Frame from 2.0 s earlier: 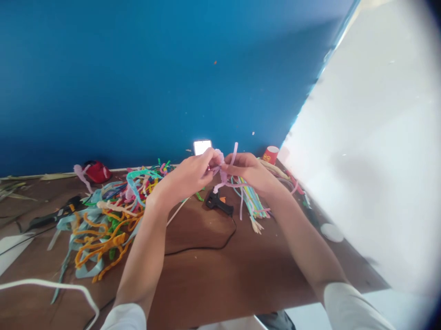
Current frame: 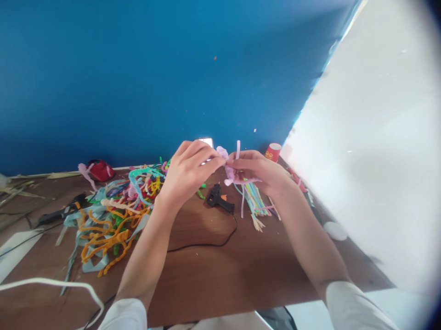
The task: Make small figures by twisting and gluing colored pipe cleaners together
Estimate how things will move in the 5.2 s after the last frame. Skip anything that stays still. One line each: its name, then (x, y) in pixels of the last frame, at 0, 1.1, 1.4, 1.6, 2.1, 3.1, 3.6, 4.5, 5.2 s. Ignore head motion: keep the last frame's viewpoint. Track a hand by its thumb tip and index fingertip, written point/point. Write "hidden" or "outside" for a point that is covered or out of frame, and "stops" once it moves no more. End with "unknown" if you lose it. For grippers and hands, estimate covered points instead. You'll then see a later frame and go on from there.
pink pipe cleaner figure: (226, 161) (223, 158) (219, 168) (224, 154) (224, 154) (231, 150) (214, 152) (213, 153) (210, 152)
left hand: (216, 163)/(225, 162) (218, 159)/(220, 165) (221, 168)/(218, 170) (223, 156)/(222, 159) (216, 153)/(215, 158) (231, 161)/(231, 150) (220, 150)/(218, 161) (226, 153)/(221, 168) (223, 152)/(221, 163)
right hand: (224, 164)/(228, 169) (223, 158)/(223, 160) (229, 165)/(222, 166) (227, 156)/(226, 156) (223, 155)/(225, 157) (231, 148)/(233, 149) (242, 144)/(237, 140) (227, 156)/(230, 163) (229, 156)/(228, 148)

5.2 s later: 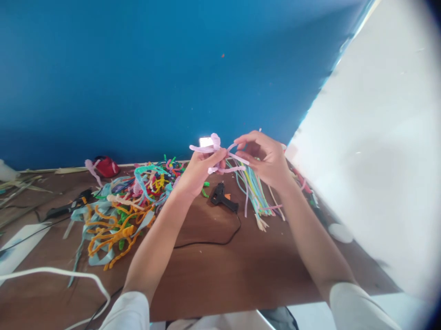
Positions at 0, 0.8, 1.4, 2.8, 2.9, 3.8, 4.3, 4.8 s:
pink pipe cleaner figure: (216, 149) (225, 153) (214, 151) (216, 153) (217, 153) (221, 154) (217, 153) (223, 154)
left hand: (229, 149)/(226, 161) (231, 155)/(224, 162) (230, 151)/(227, 161) (233, 156)/(228, 161) stops
right hand: (235, 154)/(234, 146) (231, 152)/(237, 162) (235, 158)/(231, 151) (234, 159)/(232, 159) (233, 159)/(233, 160) (239, 145)/(238, 156) (233, 159)/(238, 163) (233, 149)/(238, 161)

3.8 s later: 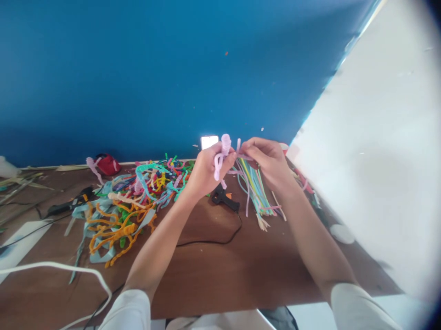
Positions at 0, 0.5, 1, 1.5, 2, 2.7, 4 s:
left hand: (239, 155)/(235, 160) (235, 155)/(234, 161) (236, 156)/(232, 161) (230, 152)/(228, 161) (235, 156)/(232, 161) (232, 152)/(230, 159) (234, 156)/(231, 161)
right hand: (242, 144)/(242, 156) (237, 159)/(241, 163) (237, 148)/(241, 160) (242, 155)/(234, 147) (241, 156)/(238, 160) (236, 150)/(236, 160) (235, 149)/(240, 164)

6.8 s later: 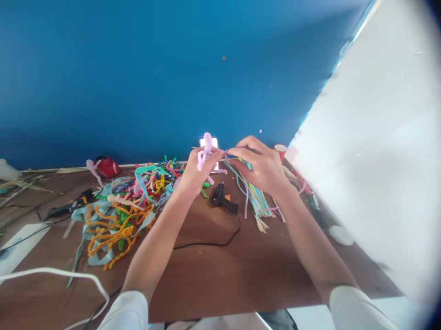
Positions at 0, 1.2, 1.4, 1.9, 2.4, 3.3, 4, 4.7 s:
pink pipe cleaner figure: (207, 151) (208, 154) (210, 154) (225, 163) (219, 157) (232, 167) (211, 154) (223, 171)
left hand: (224, 152)/(220, 161) (231, 158)/(225, 162) (232, 161)/(226, 165) (228, 162)/(224, 168) (231, 155)/(231, 157) (225, 159)/(229, 161) (232, 158)/(228, 162) (226, 165)/(227, 168)
right hand: (235, 159)/(226, 155) (234, 163)/(227, 158) (235, 164)/(229, 165) (231, 161)/(240, 169) (233, 150)/(240, 164) (231, 154)/(239, 163) (234, 159)/(230, 159) (232, 156)/(242, 168)

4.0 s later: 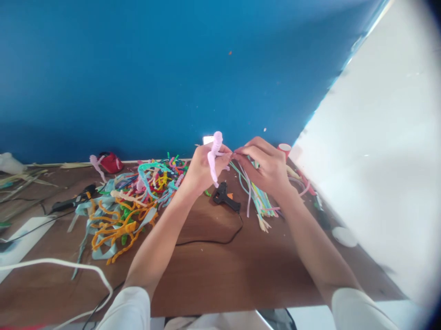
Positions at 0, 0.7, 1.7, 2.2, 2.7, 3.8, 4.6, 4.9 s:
pink pipe cleaner figure: (214, 152) (227, 169) (231, 175) (208, 152) (228, 164) (220, 162) (211, 152) (224, 162)
left hand: (235, 156)/(232, 161) (229, 163)/(230, 166) (234, 162)/(233, 165) (236, 152)/(231, 157) (230, 158)/(231, 160) (233, 157)/(233, 160) (233, 155)/(228, 159) (231, 158)/(231, 160)
right hand: (238, 158)/(234, 157) (236, 154)/(245, 167) (239, 153)/(244, 165) (239, 157)/(236, 154) (238, 152)/(241, 163) (241, 158)/(243, 167) (238, 155)/(234, 157) (237, 152)/(243, 163)

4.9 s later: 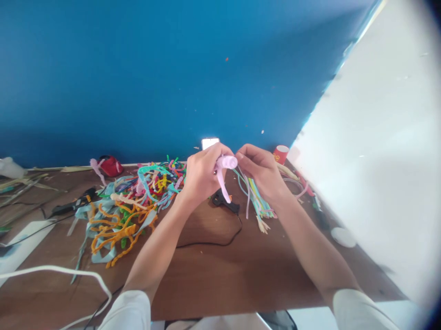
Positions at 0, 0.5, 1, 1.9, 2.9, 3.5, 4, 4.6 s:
pink pipe cleaner figure: (223, 164) (211, 157) (206, 153) (231, 177) (222, 156) (228, 150) (235, 152) (229, 153)
left hand: (230, 160)/(230, 162) (233, 156)/(230, 159) (234, 155)/(227, 160) (233, 162)/(231, 165) (233, 162)/(236, 155) (233, 154)/(233, 158) (237, 160)/(235, 152) (233, 150)/(240, 153)
right hand: (235, 154)/(241, 165) (237, 152)/(235, 155) (236, 157)/(232, 158) (237, 161)/(244, 167) (236, 153)/(233, 155) (243, 146)/(240, 149) (239, 150)/(246, 162) (231, 154)/(235, 150)

